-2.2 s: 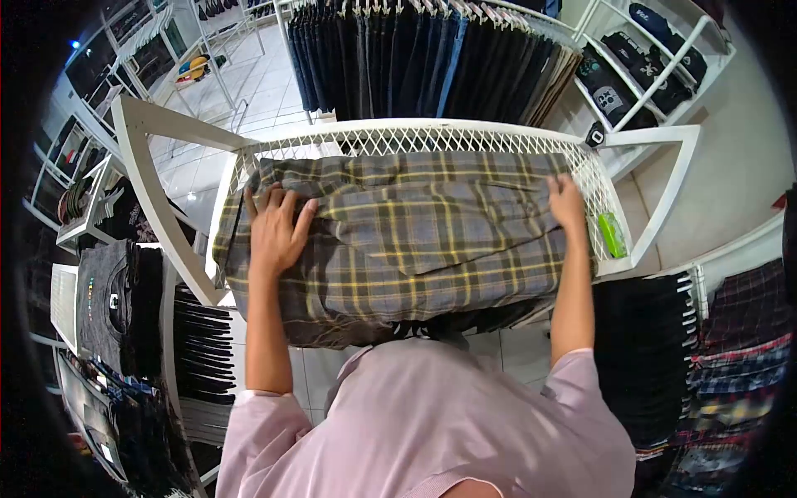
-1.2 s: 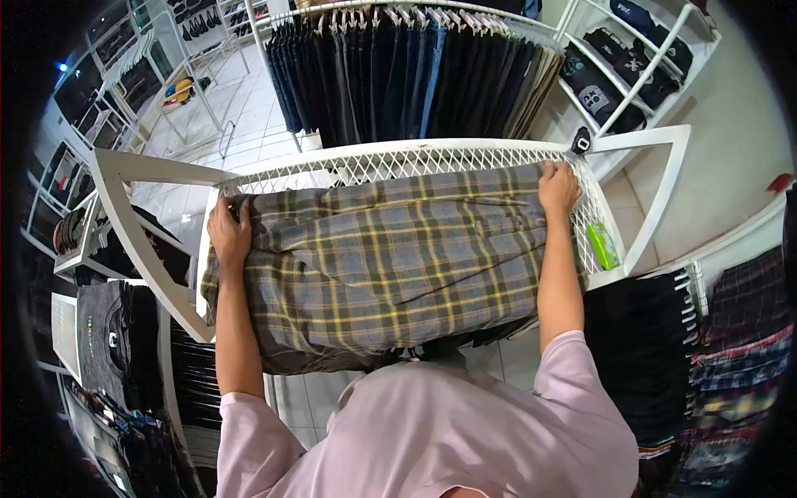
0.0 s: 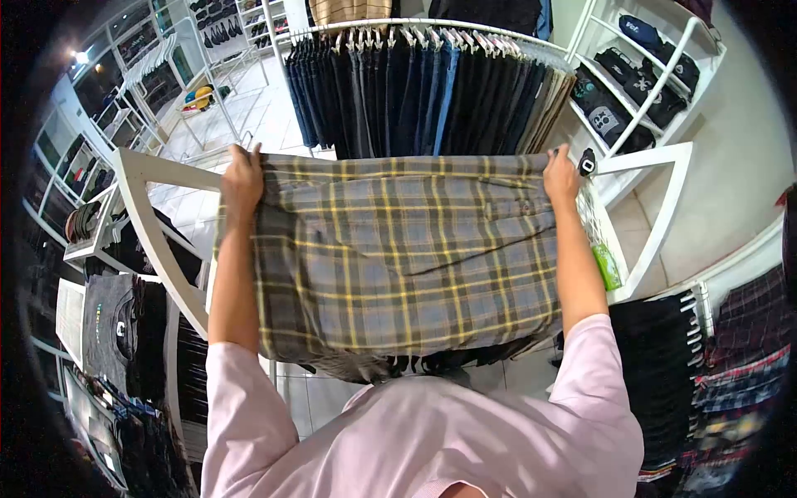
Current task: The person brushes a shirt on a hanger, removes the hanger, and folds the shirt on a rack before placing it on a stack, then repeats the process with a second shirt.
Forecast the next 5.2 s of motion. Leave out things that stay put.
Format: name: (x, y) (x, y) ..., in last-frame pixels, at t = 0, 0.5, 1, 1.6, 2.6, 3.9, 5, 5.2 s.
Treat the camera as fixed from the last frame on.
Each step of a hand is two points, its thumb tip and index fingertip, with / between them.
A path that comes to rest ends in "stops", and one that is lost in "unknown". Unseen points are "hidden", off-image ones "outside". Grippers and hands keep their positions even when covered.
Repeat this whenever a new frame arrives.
grey and yellow plaid shirt: (401, 251) (400, 261) (364, 266) (364, 283) (398, 305) (412, 239) (334, 251) (376, 241)
left hand: (260, 150)/(245, 155) (297, 198)/(276, 183) (281, 316)/(269, 294) (258, 331)/(250, 330) (348, 432)/(341, 421) (266, 187)/(288, 181) (254, 279)/(244, 279) (256, 279)/(245, 280)
right hand: (550, 154)/(562, 151) (484, 183)/(505, 172) (488, 307)/(492, 293) (492, 317)/(491, 298) (458, 339)/(448, 336) (553, 208)/(556, 206) (428, 236)/(437, 225) (494, 193)/(514, 180)

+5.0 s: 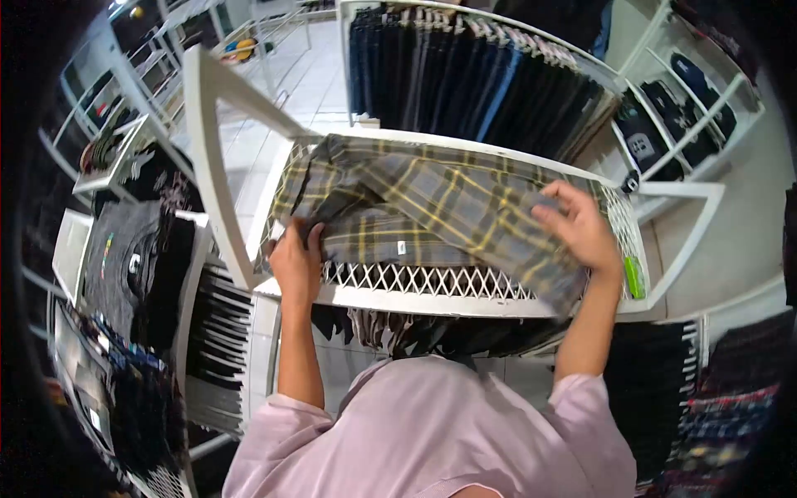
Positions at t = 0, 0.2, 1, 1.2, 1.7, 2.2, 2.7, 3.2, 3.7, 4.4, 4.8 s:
grey and yellow plaid shirt: (430, 209) (459, 210) (472, 212) (495, 206) (499, 212) (491, 212) (545, 220) (570, 218) (559, 218) (524, 202) (460, 193)
left hand: (317, 227)/(304, 225) (319, 227)/(305, 227) (380, 196)/(392, 179) (382, 200)/(393, 187) (477, 205)/(476, 178) (465, 215)/(467, 182) (595, 280)/(606, 256) (604, 267)/(606, 252) (613, 266)/(620, 253) (602, 234)/(601, 226) (409, 213)/(398, 210)
right hand: (534, 211)/(537, 203) (566, 189)/(579, 182) (581, 201)/(597, 199) (619, 162)/(625, 162) (578, 192)/(587, 186) (579, 216)/(593, 205) (610, 266)/(614, 272) (650, 260)/(652, 260) (615, 198)/(610, 193) (592, 141)/(584, 135) (475, 91)/(458, 88)

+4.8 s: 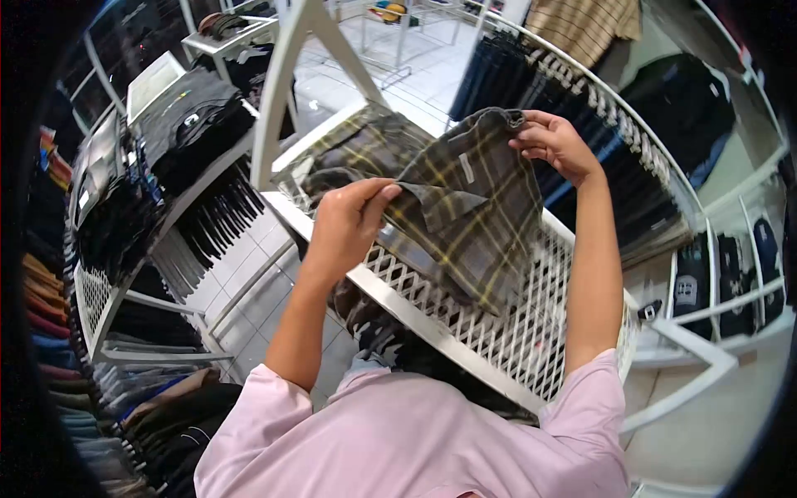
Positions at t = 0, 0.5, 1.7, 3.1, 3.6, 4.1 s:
grey and yellow plaid shirt: (455, 205) (393, 194) (390, 169) (453, 282) (456, 284) (473, 305)
left hand: (391, 191)/(388, 186) (309, 156)/(305, 164) (309, 157)/(302, 156) (388, 347)/(389, 336) (358, 323)/(371, 318) (432, 365)/(433, 352)
right hand: (522, 126)/(511, 119) (398, 110)/(407, 116) (450, 69)/(448, 67) (483, 346)/(497, 329) (483, 351)/(496, 335) (454, 394)/(439, 382)

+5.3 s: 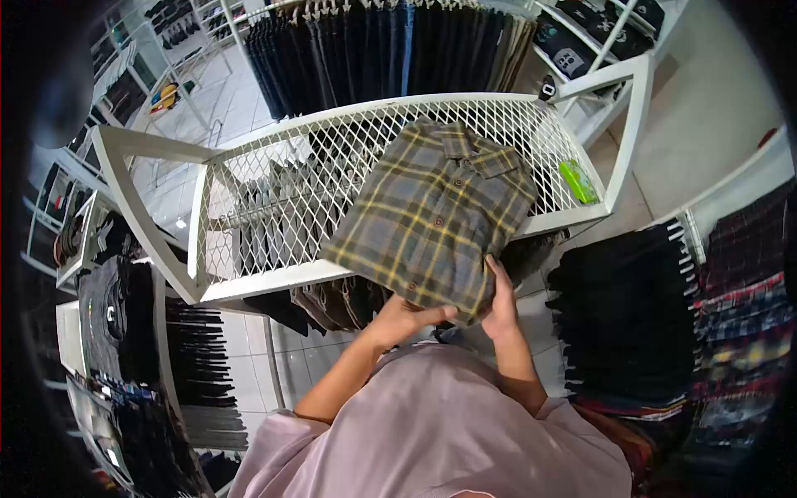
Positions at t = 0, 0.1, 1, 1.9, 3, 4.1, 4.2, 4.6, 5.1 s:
grey and yellow plaid shirt: (436, 218) (438, 221) (480, 249) (477, 263) (150, 422) (189, 481) stops
left hand: (450, 312)/(449, 289) (433, 328)/(440, 302) (433, 276)/(428, 265) (466, 336)/(424, 322) unknown
right hand: (493, 259)/(479, 252) (510, 251)/(482, 246) (531, 239)/(525, 228) (504, 206)/(477, 200) (82, 303)/(93, 318) (63, 339)/(57, 295) (63, 366)/(55, 332) (107, 394)/(87, 362) (114, 385)/(93, 356)

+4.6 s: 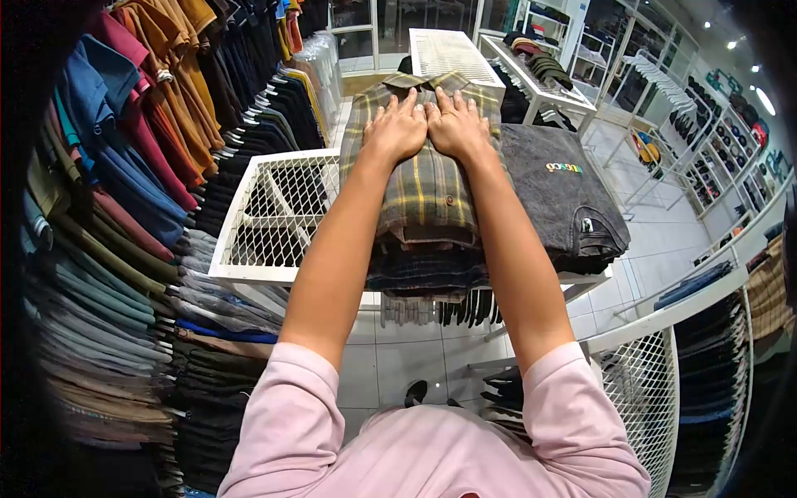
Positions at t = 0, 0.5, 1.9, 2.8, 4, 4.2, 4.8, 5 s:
left hand: (419, 109)/(411, 91) (427, 111)/(421, 102) outside unknown
right hand: (430, 107)/(443, 91) (449, 116)/(460, 100) unknown

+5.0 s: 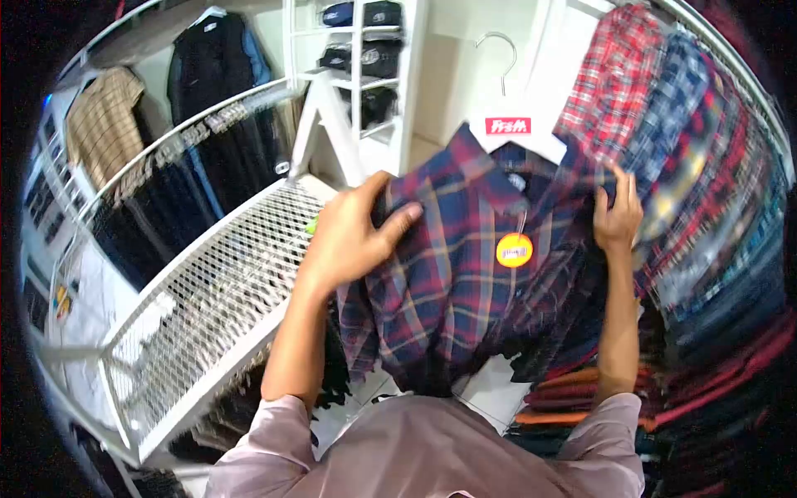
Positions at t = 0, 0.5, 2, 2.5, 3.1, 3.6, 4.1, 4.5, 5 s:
navy and maroon plaid shirt: (473, 261) (353, 345) outside outside outside outside outside outside outside
white hanger with red label: (508, 129) (287, 317) outside outside hidden hidden hidden hidden hidden
green brush: (313, 227) (313, 227) (211, 487) outside (185, 478) outside outside outside hidden
left hand: (414, 212)/(388, 193) (299, 339)/(269, 355) outside outside outside outside outside outside unknown
right hand: (600, 185)/(610, 161) (384, 236)/(373, 224) (233, 472)/(207, 454) (221, 485)/(191, 473) (198, 468)/(171, 442) (196, 488)/(164, 462) outside (181, 489)/(153, 460) outside

